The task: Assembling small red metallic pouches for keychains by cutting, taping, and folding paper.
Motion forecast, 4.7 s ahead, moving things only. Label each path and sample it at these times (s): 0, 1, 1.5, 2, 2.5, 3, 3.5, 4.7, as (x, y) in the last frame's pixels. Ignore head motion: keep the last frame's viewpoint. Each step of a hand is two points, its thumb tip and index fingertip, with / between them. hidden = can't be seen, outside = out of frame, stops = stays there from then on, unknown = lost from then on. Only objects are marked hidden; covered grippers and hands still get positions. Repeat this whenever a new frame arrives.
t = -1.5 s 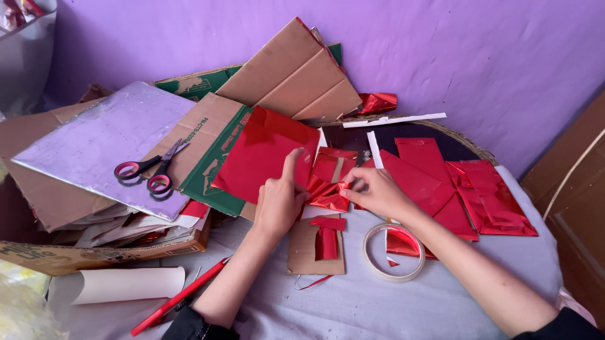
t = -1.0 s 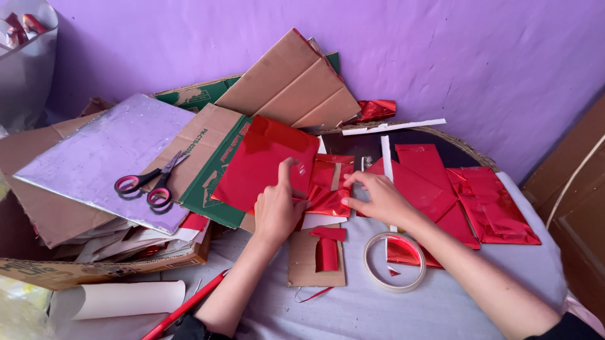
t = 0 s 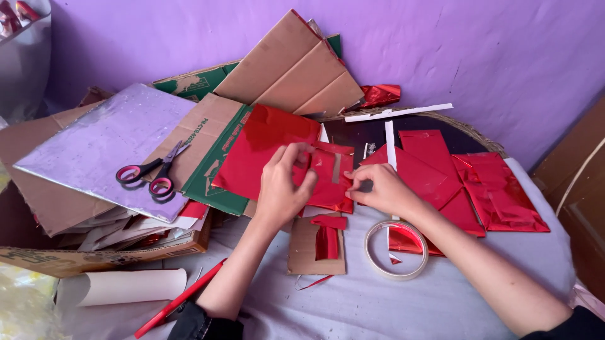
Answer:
small cardboard pouch wrapped in red foil: (329, 178) (334, 177) (333, 180) (328, 180) (329, 196) stops
large folded red foil sheet: (263, 151) (263, 151) (263, 151) (270, 150) (260, 145) (306, 94) (366, 114) (215, 65)
left hand: (311, 173)/(313, 153) (327, 181)/(318, 174) (326, 182)/(320, 176) (311, 174)/(308, 164) (278, 176)/(264, 146) (293, 146)/(288, 122) (314, 155)/(285, 118) (191, 115)/(194, 116)
right hand: (351, 198)/(354, 193) (347, 196)/(342, 178) (351, 200)/(343, 186) (347, 197)/(345, 180) (331, 238)/(324, 214) (340, 192)/(337, 165) (371, 156)/(375, 142) (348, 182)/(345, 174)

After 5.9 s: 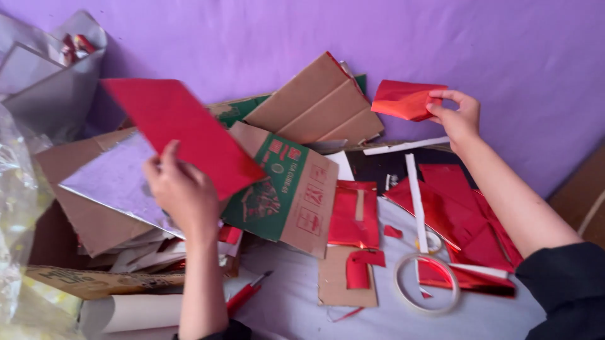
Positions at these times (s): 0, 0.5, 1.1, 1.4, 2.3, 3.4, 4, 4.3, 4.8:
large folded red foil sheet: (184, 132) (184, 173) stops
small piece of red foil paper: (406, 100) (360, 191) (368, 193) (371, 193) (358, 210) (361, 213) stops
left hand: (184, 167)/(179, 145) (333, 171)/(314, 154) (342, 199)/(337, 193) (344, 204)/(346, 178) (339, 221)/(347, 210) (363, 230)/(358, 212) (362, 243)/(358, 217) (357, 242)/(348, 224) (367, 246)/(363, 216)
right hand: (429, 104)/(435, 91) (386, 192)/(387, 167) (395, 196)/(398, 174) (396, 185)/(396, 174) (370, 246)/(371, 189) (376, 238)/(380, 205) (376, 239)/(377, 202) (376, 241)/(378, 196) (378, 253)/(376, 196)

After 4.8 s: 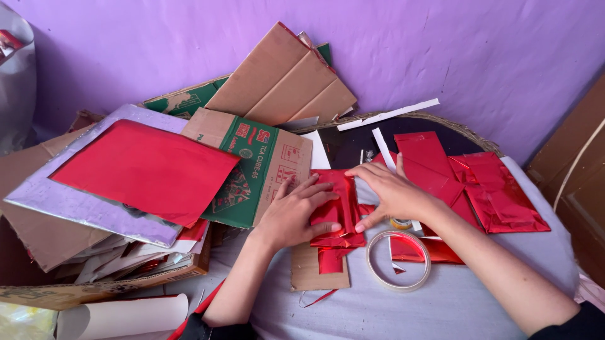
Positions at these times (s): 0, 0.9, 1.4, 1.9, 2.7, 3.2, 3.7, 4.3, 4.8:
small piece of red foil paper: (336, 198) (336, 200) (339, 187) (334, 202) (334, 207) (336, 208) (339, 190) (378, 174) (387, 155)
left hand: (339, 228)/(336, 198) (322, 191)/(311, 165) (304, 172)/(305, 156) (333, 221)/(327, 192) (319, 236)/(318, 190) (324, 233)/(319, 193) (321, 201)/(317, 187) (247, 171)/(238, 175) (237, 270)/(226, 258)
right hand: (354, 232)/(350, 175) (358, 203)/(352, 185) (363, 184)/(342, 163) (346, 223)/(343, 183) (359, 241)/(347, 185) (354, 236)/(346, 187) (343, 211)/(340, 170) (374, 164)/(372, 136) (391, 154)/(394, 121)

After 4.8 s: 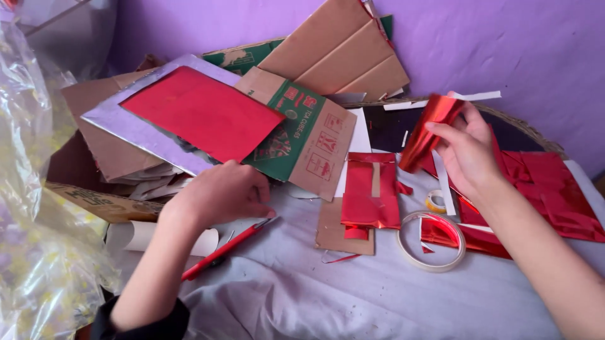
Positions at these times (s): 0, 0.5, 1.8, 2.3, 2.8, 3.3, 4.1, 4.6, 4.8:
small cardboard pouch wrapped in red foil: (371, 191) (371, 191) (371, 191) (377, 162) (386, 169) (373, 168) (363, 201) stops
large folded red foil sheet: (202, 112) (202, 112) (194, 111) (220, 142) stops
small piece of red foil paper: (430, 132) (386, 188) (405, 172) (427, 138) (477, 106) (443, 122) (400, 162) (416, 149) (421, 151)
red utility knife and pen bunch: (225, 250) (225, 250) (225, 250) (225, 250) (225, 250) (225, 250) (245, 256) (273, 223) (294, 216)
left hand: (264, 217)/(255, 205) (248, 188)/(281, 150) (264, 180)/(273, 156) (346, 209)/(339, 194) (372, 206)/(384, 168) (346, 185)/(357, 169) (258, 238)/(241, 217) (273, 211)/(262, 197) (300, 200)/(285, 194)
right hand: (435, 130)/(445, 97) (380, 181)/(369, 177) (404, 146)/(410, 162) (445, 108)/(432, 118) (515, 94)/(494, 91) (478, 108)/(441, 111) (406, 147)/(398, 149) (423, 136)/(415, 136) (431, 137)/(436, 158)

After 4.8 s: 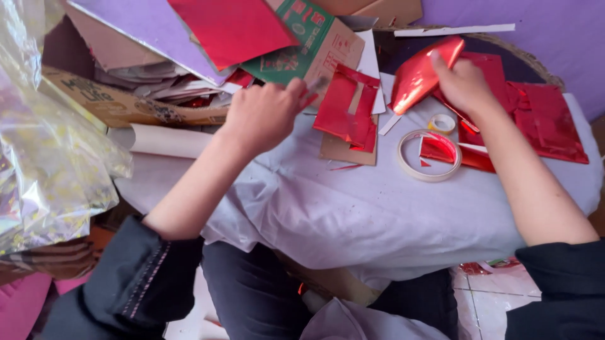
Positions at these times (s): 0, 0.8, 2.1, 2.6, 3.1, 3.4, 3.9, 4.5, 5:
small cardboard pouch wrapped in red foil: (349, 106) (349, 106) (349, 106) (349, 106) (349, 106) (349, 106) (349, 106) (349, 106) (382, 101)
small piece of red foil paper: (424, 74) (481, 64) (446, 63) (445, 64) (432, 70) (431, 76) (421, 89) (420, 68) (439, 40)
red utility knife and pen bunch: (298, 102) (302, 108) (263, 56) (265, 70) (305, 115) (300, 142) (297, 146) (284, 150) (284, 150)
green and brown printed cardboard piece: (301, 47) (301, 47) outside (294, 17) (308, 45) stops
left hand: (302, 98)/(287, 93) (307, 85)/(321, 62) (260, 16)/outside (266, 40)/(281, 25) (312, 101)/(326, 89) (317, 116)/(327, 96) (314, 124)/(323, 96) (291, 136)/(278, 118) (359, 138)/(367, 119)
right hand: (437, 57)/(437, 83) (516, 23)/(506, 29) (447, 55)/(447, 51) (444, 61)/(447, 49) (435, 64)/(442, 34) (430, 70)/(434, 51) (410, 77)/(422, 51) (410, 62)/(422, 53) (427, 46)/(442, 53)

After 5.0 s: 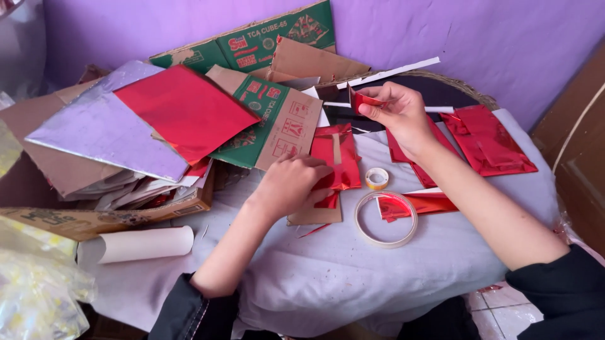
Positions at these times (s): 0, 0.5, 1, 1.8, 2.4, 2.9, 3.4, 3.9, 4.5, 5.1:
small cardboard pouch wrapped in red foil: (335, 159) (334, 178) stops
small piece of red foil paper: (365, 102) (341, 139) (331, 136) (329, 117) (338, 169) (338, 165) (338, 165) (336, 173) stops
small yellow tape roll: (377, 178) (377, 178) (377, 178) (377, 178) (377, 178) (377, 178) (379, 180) (339, 148) (321, 150) (324, 158)
left hand: (325, 194)/(328, 174) (326, 166)/(318, 120) (313, 150)/(312, 146) (321, 149)/(314, 134) (319, 168)/(315, 142) (329, 185)/(333, 171) (331, 181)/(335, 165) (331, 154)/(325, 132) (314, 148)/(312, 141) (319, 157)/(310, 164)
right hand: (358, 107)/(372, 109) (339, 150)/(345, 140) (334, 158)/(332, 132) (337, 137)/(341, 120) (354, 160)/(349, 147) (386, 172)/(381, 163) (381, 174)/(380, 173) (343, 148)/(342, 137) (328, 162)/(323, 138) (324, 173)/(322, 146)

